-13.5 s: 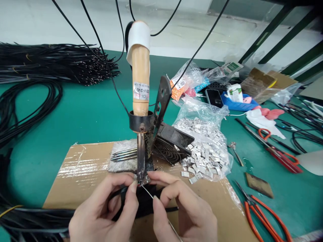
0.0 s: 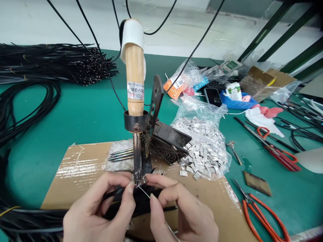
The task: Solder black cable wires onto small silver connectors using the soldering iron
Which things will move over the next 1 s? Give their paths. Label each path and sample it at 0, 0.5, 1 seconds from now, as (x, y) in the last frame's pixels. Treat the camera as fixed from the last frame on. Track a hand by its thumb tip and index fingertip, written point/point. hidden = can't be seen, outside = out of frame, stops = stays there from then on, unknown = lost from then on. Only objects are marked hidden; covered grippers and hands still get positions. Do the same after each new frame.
left hand: (141, 174)/(130, 183) (129, 184)/(129, 188) (129, 186)/(129, 190)

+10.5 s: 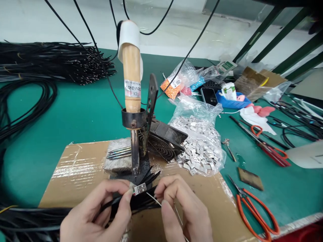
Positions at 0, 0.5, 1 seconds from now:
bunch of black cables: (114, 203) (114, 196) (113, 196)
small silver USB connector: (140, 189) (139, 176) (139, 176)
thin silver solder wire: (159, 203) (147, 190) (146, 189)
left hand: (129, 191)/(127, 192) (127, 183)/(128, 185) (131, 177)/(125, 182)
right hand: (165, 194)/(167, 216) (151, 190)/(152, 204) (152, 191)/(151, 202)

